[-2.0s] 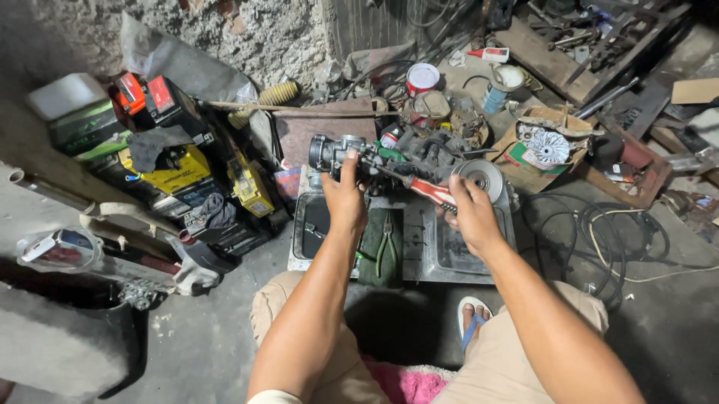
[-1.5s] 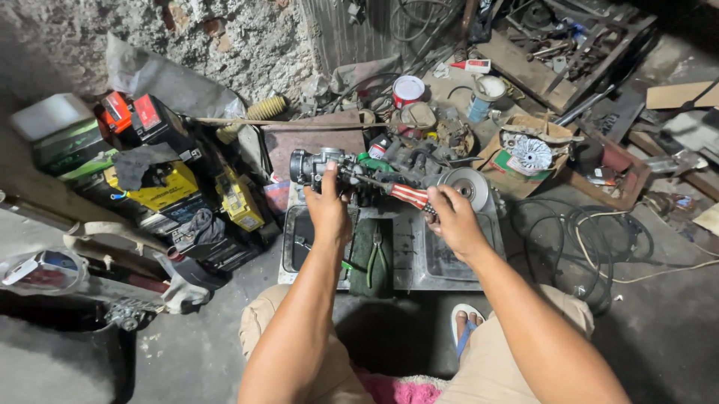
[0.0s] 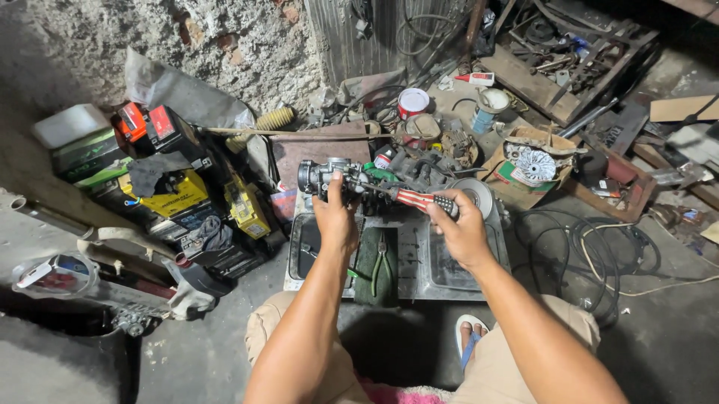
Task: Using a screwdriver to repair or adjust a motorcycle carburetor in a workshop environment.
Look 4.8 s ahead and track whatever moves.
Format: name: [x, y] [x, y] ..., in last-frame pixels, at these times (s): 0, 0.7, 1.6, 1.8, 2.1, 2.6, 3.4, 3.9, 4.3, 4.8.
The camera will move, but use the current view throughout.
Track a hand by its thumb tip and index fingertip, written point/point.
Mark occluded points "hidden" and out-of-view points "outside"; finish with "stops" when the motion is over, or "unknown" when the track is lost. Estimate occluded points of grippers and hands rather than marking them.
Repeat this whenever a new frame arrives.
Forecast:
right hand: [429, 206]/[434, 197] [445, 192]/[437, 212] [442, 196]/[436, 218] [441, 202]/[436, 201] [447, 196]/[440, 203] [444, 199]/[436, 209] [445, 195]/[437, 208] [444, 194]/[438, 215] [436, 205]/[436, 200] [438, 205]/[437, 201]

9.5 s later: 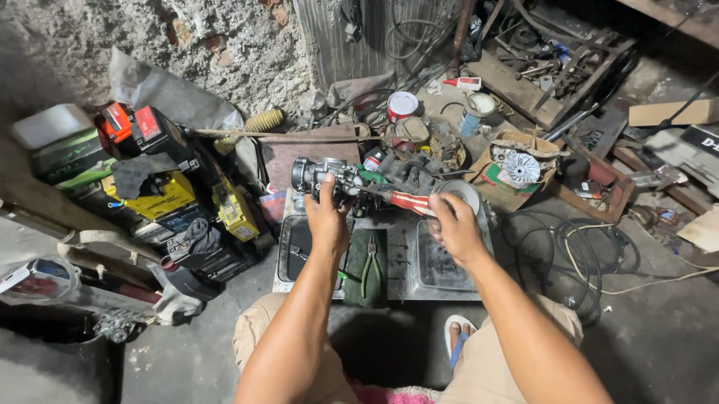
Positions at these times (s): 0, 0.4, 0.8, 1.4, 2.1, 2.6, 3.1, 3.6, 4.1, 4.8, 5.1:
right hand: [432, 195]/[429, 209] [428, 201]/[425, 205] [427, 201]/[427, 200] [425, 209]/[426, 199] [426, 206]/[421, 215] [423, 207]/[423, 205] [439, 196]/[427, 201] [433, 199]/[424, 201] [427, 201]/[424, 197] [435, 197]/[432, 192] [428, 205]/[432, 196]

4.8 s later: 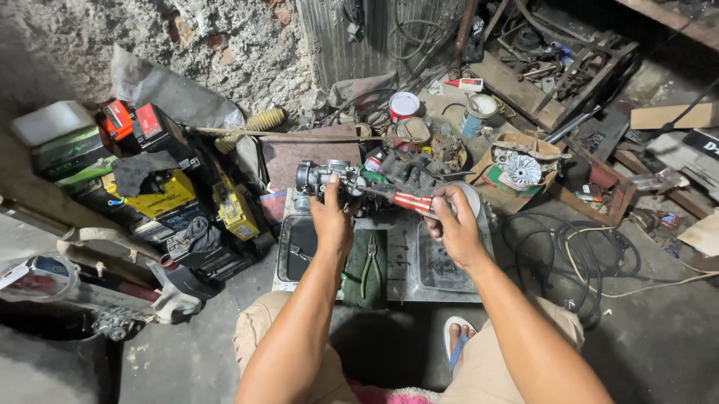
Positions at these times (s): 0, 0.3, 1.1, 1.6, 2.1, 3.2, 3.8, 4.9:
right hand: [436, 198]/[433, 194] [429, 207]/[433, 197] [422, 215]/[424, 197] [426, 205]/[418, 200] [417, 213]/[421, 195] [418, 214]/[427, 196] [410, 224]/[409, 207] [412, 226]/[410, 205]

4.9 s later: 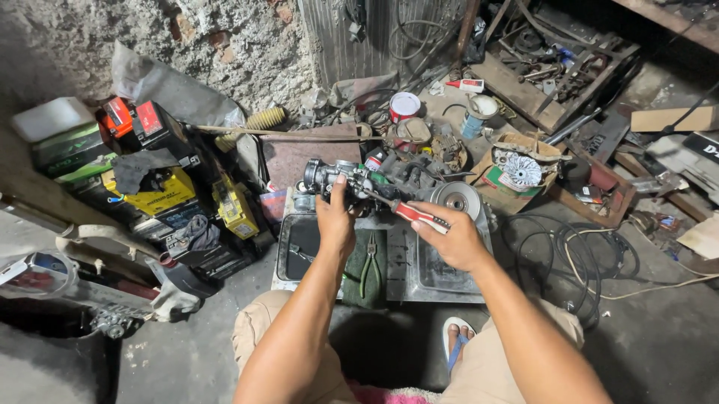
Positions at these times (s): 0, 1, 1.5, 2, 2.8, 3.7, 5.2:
right hand: [413, 225]/[411, 204] [428, 204]/[423, 209] [427, 207]/[422, 207] [429, 202]/[424, 207] [443, 196]/[432, 204] [435, 200]/[424, 201] [429, 207]/[425, 199]

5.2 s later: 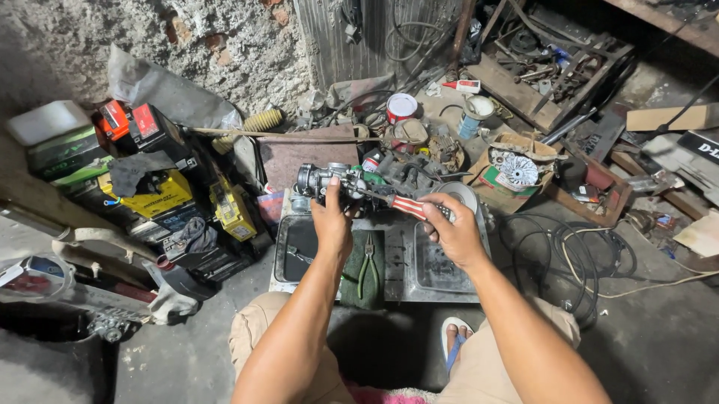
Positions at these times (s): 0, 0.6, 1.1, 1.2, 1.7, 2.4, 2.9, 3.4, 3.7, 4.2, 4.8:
right hand: [425, 207]/[421, 199] [444, 191]/[425, 200] [428, 204]/[423, 199] [425, 207]/[423, 198] [443, 195]/[423, 202] [432, 198]/[418, 195] [425, 205]/[418, 201] [440, 198]/[427, 202] [436, 198]/[424, 204] [426, 204]/[420, 200] [432, 200]/[428, 206]

